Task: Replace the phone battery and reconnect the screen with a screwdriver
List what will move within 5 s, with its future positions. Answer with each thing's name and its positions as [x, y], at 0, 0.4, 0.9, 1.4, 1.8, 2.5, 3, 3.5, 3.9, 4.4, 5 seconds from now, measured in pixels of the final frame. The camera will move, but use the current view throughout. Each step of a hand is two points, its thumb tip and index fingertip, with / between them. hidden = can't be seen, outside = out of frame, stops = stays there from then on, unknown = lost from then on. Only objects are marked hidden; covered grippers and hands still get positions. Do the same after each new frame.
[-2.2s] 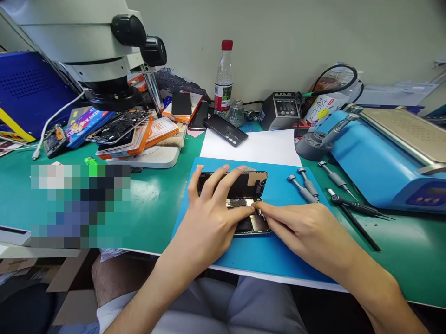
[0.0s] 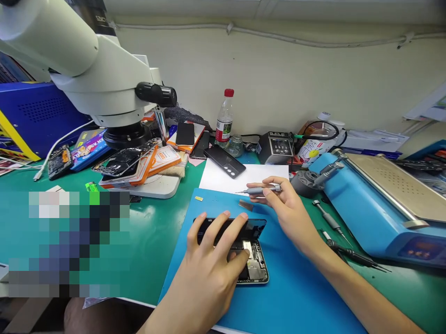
grey precision screwdriver: [261, 190] [268, 189] [268, 187] [251, 191] [243, 187] [287, 187] [274, 236] [271, 235] [270, 234] [270, 234] [306, 262]
opened phone with raised screen: [237, 252] [238, 254] [238, 251] [234, 249] [234, 247] stops
left hand: [236, 257]/[247, 252] [238, 257]/[247, 251] [236, 253]/[249, 249] [237, 252]/[248, 250] [241, 255]/[247, 253] [247, 258]/[248, 253] stops
right hand: [264, 185]/[264, 184] [272, 182]/[273, 174] [270, 181]/[273, 172] [247, 192]/[252, 192] [236, 189]/[242, 188] [285, 183]/[287, 175] [273, 228]/[278, 215] [270, 228]/[276, 215] [269, 228]/[274, 214] [271, 228]/[275, 213] [279, 257]/[323, 252]

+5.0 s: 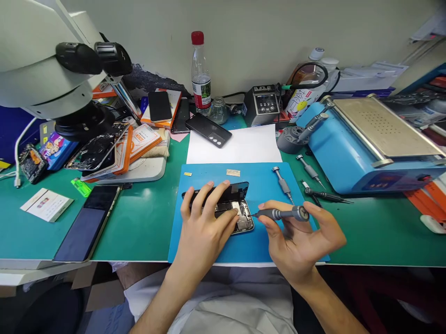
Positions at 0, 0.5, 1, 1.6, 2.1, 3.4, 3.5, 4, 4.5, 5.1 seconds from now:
grey precision screwdriver: [280, 214] [257, 189] [250, 187] [249, 188] [249, 187] [249, 188] [249, 188] [250, 190] [250, 190] [251, 194]
right hand: [261, 212]/[295, 205] [245, 196]/[260, 179] [240, 197]/[252, 173] [240, 198]/[250, 174] [240, 197]/[250, 174] [239, 199]/[250, 175] [239, 199]/[250, 175] [240, 200]/[250, 179] [240, 200]/[251, 179] [241, 199]/[260, 176]

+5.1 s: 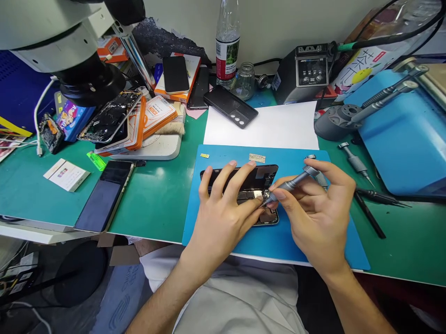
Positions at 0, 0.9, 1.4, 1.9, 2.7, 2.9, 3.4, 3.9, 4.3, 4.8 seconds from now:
grey precision screwdriver: [289, 186] [293, 185] [293, 185] [293, 185] [293, 184] [293, 184] [306, 181] [290, 175] stops
right hand: [274, 191]/[307, 165] [275, 193]/[312, 164] [274, 193]/[310, 164] [276, 192]/[312, 164] [276, 191]/[311, 164] [274, 190]/[309, 164] [282, 184]/[324, 161] [269, 186]/[301, 157] [266, 187]/[295, 157] [267, 186]/[295, 158]

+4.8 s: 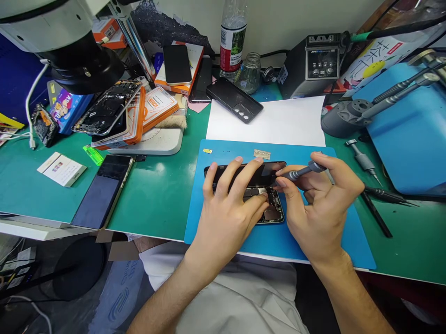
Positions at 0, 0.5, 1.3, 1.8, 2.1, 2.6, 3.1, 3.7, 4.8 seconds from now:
grey precision screwdriver: [298, 173] [298, 173] [298, 173] [295, 173] [296, 172] [294, 173] [294, 176] [291, 180] [305, 180]
right hand: [275, 183]/[310, 154] [274, 184]/[307, 156] [274, 185]/[309, 154] [270, 186]/[307, 155] [272, 185]/[311, 153] [273, 186]/[310, 155] [280, 186]/[316, 162] [285, 186]/[309, 168] [290, 187]/[331, 153]

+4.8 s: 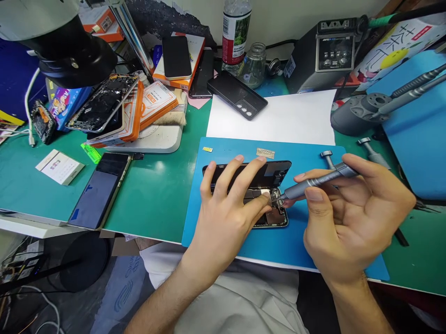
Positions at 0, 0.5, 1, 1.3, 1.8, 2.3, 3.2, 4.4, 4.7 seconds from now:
grey precision screwdriver: [314, 183] [310, 185] [312, 184] [314, 184] [322, 177] [302, 176] [322, 186] [316, 178] [301, 176]
right hand: [296, 190]/[347, 153] [292, 194]/[342, 156] [296, 190]/[345, 153] [300, 189]/[349, 154] [299, 184]/[363, 146] [285, 186]/[328, 150] [303, 190]/[357, 156] [299, 184]/[352, 151] [287, 184]/[323, 150]

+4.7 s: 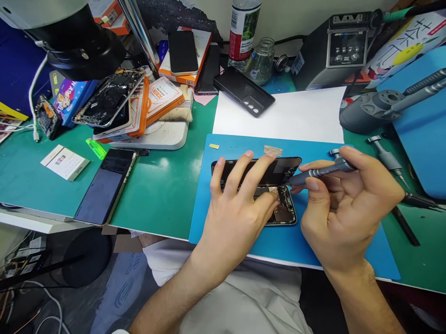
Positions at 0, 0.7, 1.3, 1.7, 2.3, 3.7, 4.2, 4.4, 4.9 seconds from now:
grey precision screwdriver: [316, 173] [311, 172] [313, 172] [313, 172] [316, 170] [320, 176] [317, 176] [318, 176] [310, 181]
right hand: [299, 181]/[343, 146] [293, 184]/[338, 153] [290, 184]/[339, 149] [299, 183]/[340, 144] [294, 183]/[346, 145] [289, 185]/[340, 148] [288, 186]/[340, 150] [284, 186]/[335, 150] [289, 188]/[333, 164]

